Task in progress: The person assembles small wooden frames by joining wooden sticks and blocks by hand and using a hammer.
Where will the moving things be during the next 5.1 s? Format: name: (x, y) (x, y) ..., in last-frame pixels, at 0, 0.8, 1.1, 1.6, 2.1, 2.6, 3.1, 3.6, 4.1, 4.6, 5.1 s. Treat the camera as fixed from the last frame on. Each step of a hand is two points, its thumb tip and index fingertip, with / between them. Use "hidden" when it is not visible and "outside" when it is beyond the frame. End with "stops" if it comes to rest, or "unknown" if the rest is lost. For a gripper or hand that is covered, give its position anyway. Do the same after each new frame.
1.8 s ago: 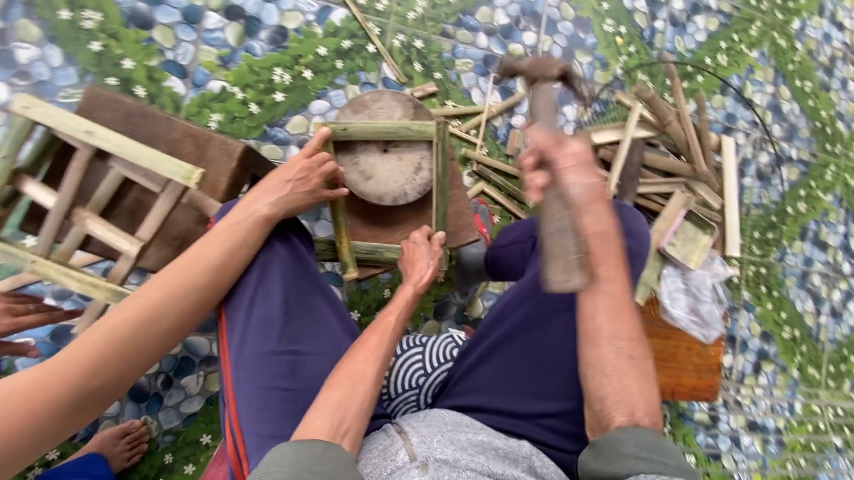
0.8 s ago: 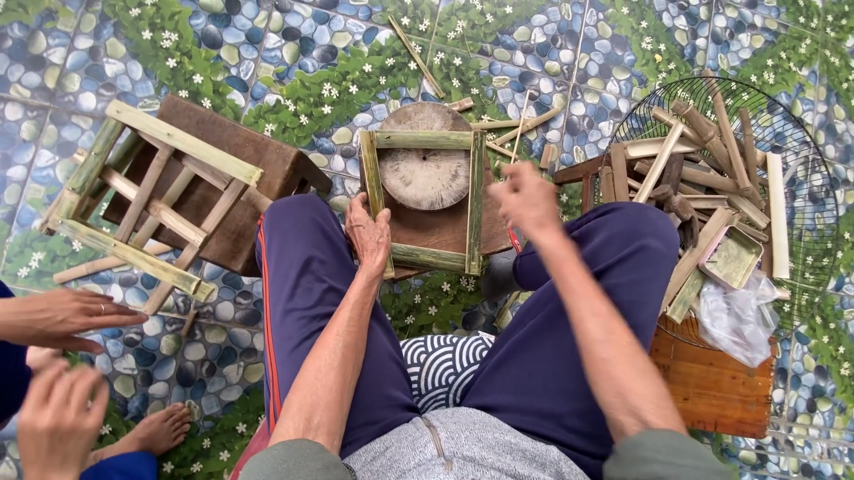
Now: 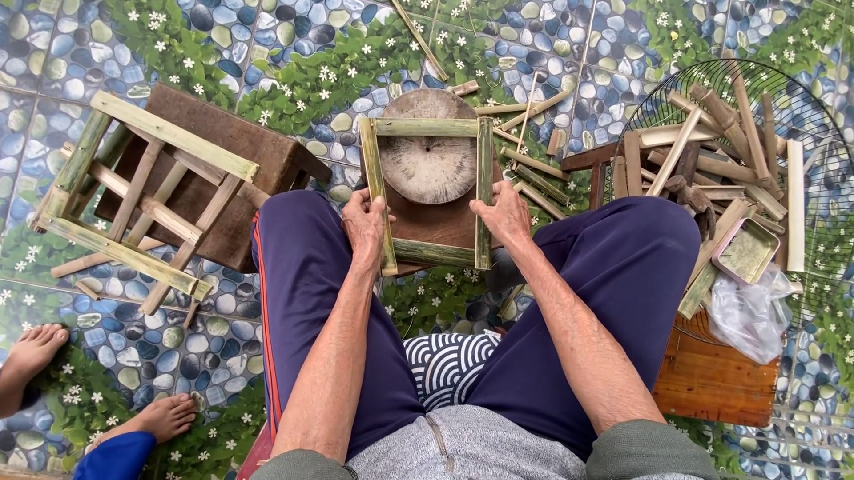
U-shaped green bamboo frame: (427, 128) (427, 122) (425, 113) (435, 52) outside outside outside outside outside (431, 66) (422, 116)
left hand: (378, 198)/(377, 191) (370, 155)/(379, 155) (371, 145)/(378, 146) (390, 154)/(381, 123) (409, 145)/(403, 99) (390, 89)/(399, 53) (391, 70)/(399, 36) (391, 63)/(400, 31) (387, 61)/(406, 61) (368, 151)/(374, 150) (372, 199)/(376, 193)
right hand: (473, 205)/(490, 194) (494, 159)/(496, 157) (504, 139)/(502, 139) (525, 141)/(521, 116) (602, 135)/(597, 110) (625, 117)/(623, 79) (601, 96)/(600, 64) (601, 95)/(601, 61) (594, 96)/(594, 67) (495, 158)/(496, 148) (484, 190)/(486, 180)

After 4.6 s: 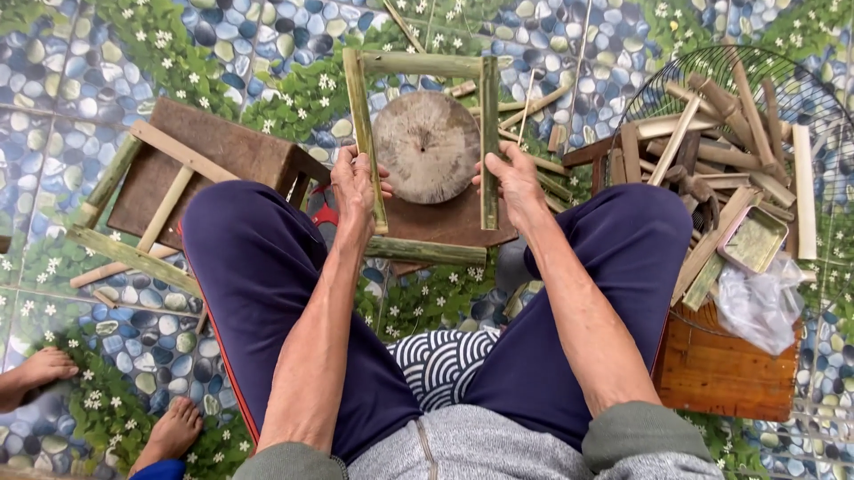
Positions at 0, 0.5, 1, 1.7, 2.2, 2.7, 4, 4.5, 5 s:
U-shaped green bamboo frame: (422, 65) (418, 115) stops
short pale bamboo slat: (539, 163) (539, 163) (539, 163) (539, 163) (539, 163) (539, 163) (539, 163) (538, 171) (527, 31)
left hand: (362, 152)/(369, 150) (370, 199)/(375, 194) (379, 209)/(369, 191) (386, 205)/(347, 187) (416, 104)/(419, 80) (438, 56)/(445, 48) (386, 119)/(391, 106) (380, 133)/(386, 118) (388, 78)/(392, 65)
right hand: (490, 153)/(490, 143) (482, 186)/(484, 176) (475, 198)/(480, 182) (461, 210)/(461, 188) (410, 259)/(403, 249) (409, 264)/(392, 259) (522, 156)/(512, 135) (507, 136)/(512, 136) (583, 12)/(583, 21)

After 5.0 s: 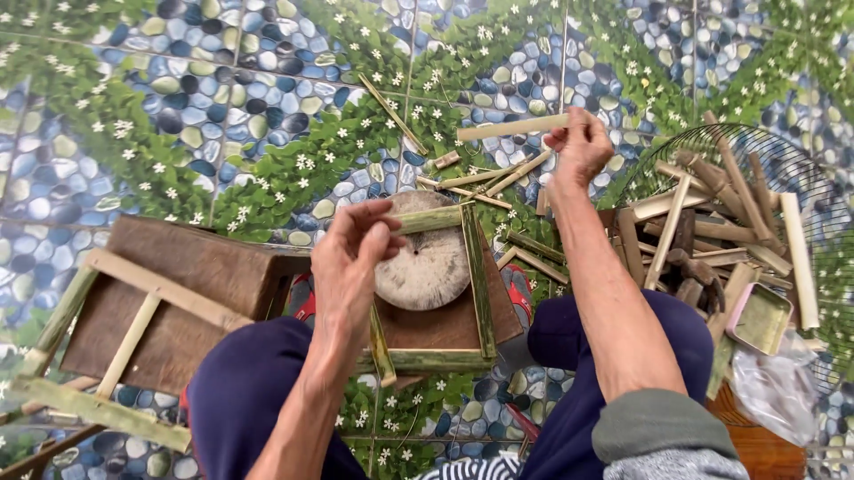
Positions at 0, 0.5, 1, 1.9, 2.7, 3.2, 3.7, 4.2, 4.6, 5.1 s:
short pale bamboo slat: (514, 127) (450, 273) (437, 284) (432, 279) (435, 283) (435, 285) (436, 289) (440, 289) (443, 282) (435, 292)
left hand: (382, 229)/(385, 208) (379, 275)/(372, 253) (380, 300)/(355, 285) (364, 288)/(361, 277) (370, 283)/(363, 275) (369, 280)/(367, 273) (365, 284)/(370, 278) stops
right hand: (571, 111)/(571, 117) (529, 261)/(525, 261) (503, 269)/(498, 269) (489, 268)/(483, 264) (480, 308)/(493, 265) (487, 293)/(489, 272) (489, 283)/(481, 282) (497, 285)/(487, 280) (499, 279)/(501, 266) (486, 287)/(480, 282)

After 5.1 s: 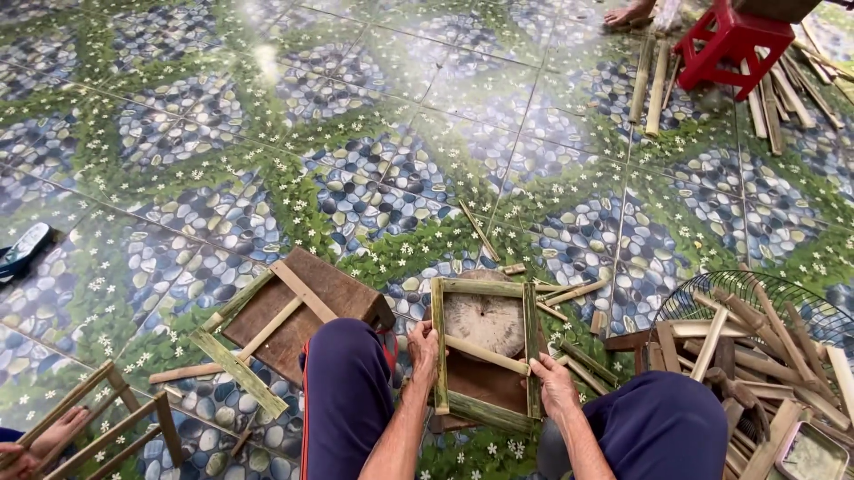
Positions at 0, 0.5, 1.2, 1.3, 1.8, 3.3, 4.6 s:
left hand: (433, 333)/(437, 326) (431, 337)/(437, 327) (435, 338)/(438, 331) (436, 332)/(437, 325) (435, 337)/(434, 328) (451, 350)/(436, 339) (448, 349)/(437, 336)
right hand: (530, 359)/(525, 355) (530, 358)/(529, 353) (536, 359)/(543, 350) (537, 351)/(540, 341) (535, 350)/(535, 341) (532, 350)/(543, 338) (531, 353)/(541, 337)

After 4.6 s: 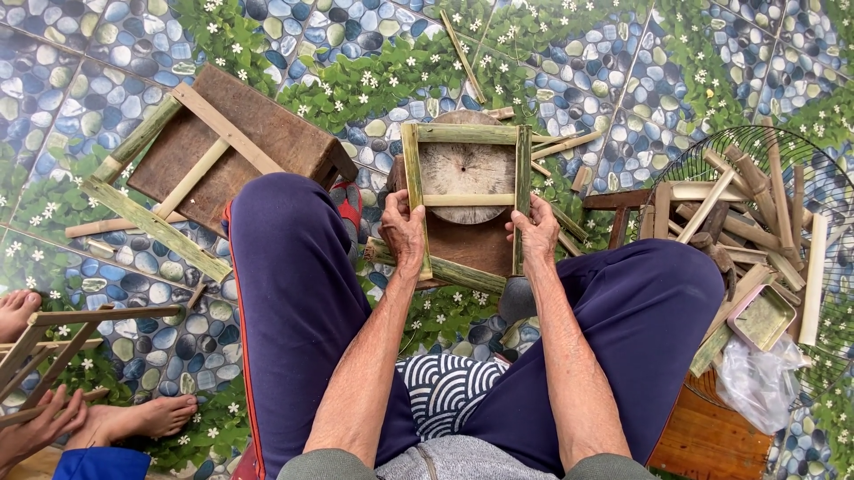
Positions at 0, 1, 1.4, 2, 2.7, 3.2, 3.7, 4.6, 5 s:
left hand: (421, 207)/(410, 192) (479, 166)/(476, 145) (444, 205)/(449, 187) (451, 190)/(447, 172) (418, 64)/(418, 46) (413, 62)/(417, 49) (420, 65)/(425, 54) (418, 194)/(407, 165) (429, 218)/(412, 194)
right hand: (514, 213)/(528, 196) (548, 183)/(551, 161) (495, 218)/(493, 199) (490, 215)/(493, 198) (494, 206)/(492, 189) (498, 201)/(498, 184) (542, 174)/(543, 158) (518, 220)/(538, 198) (509, 224)/(530, 200)

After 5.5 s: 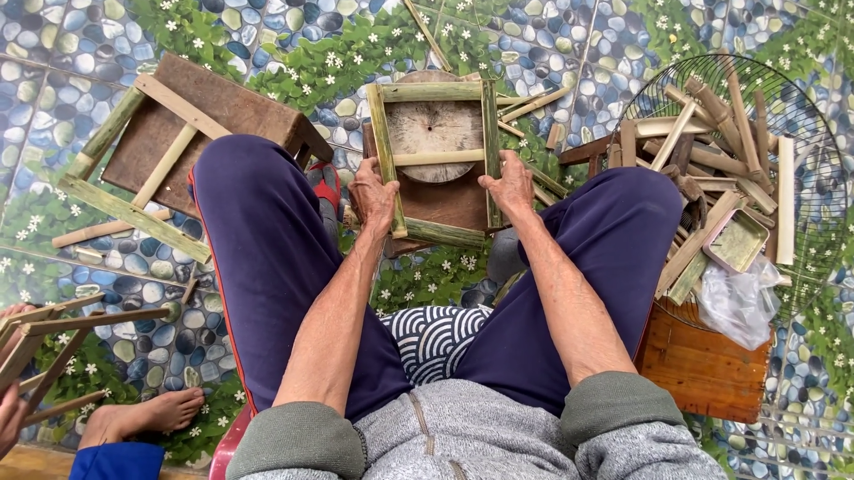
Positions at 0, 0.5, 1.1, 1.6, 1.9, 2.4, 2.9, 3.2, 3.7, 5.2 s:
left hand: (394, 183)/(377, 160) (394, 182)/(381, 158) (392, 183)/(379, 160) (388, 178)/(379, 160) (388, 178)/(379, 161) (385, 171)/(380, 162) (385, 169)/(381, 162) (384, 165)/(382, 157) (388, 161)/(386, 153) (376, 169)/(359, 150)
right hand: (481, 177)/(496, 153) (484, 178)/(499, 153) (483, 177)/(495, 154) (485, 177)/(497, 154) (493, 162)/(494, 157) (495, 159)/(495, 156) (496, 158)/(494, 156) (496, 155)/(496, 151) (498, 154)/(498, 150) (540, 124)/(544, 115)

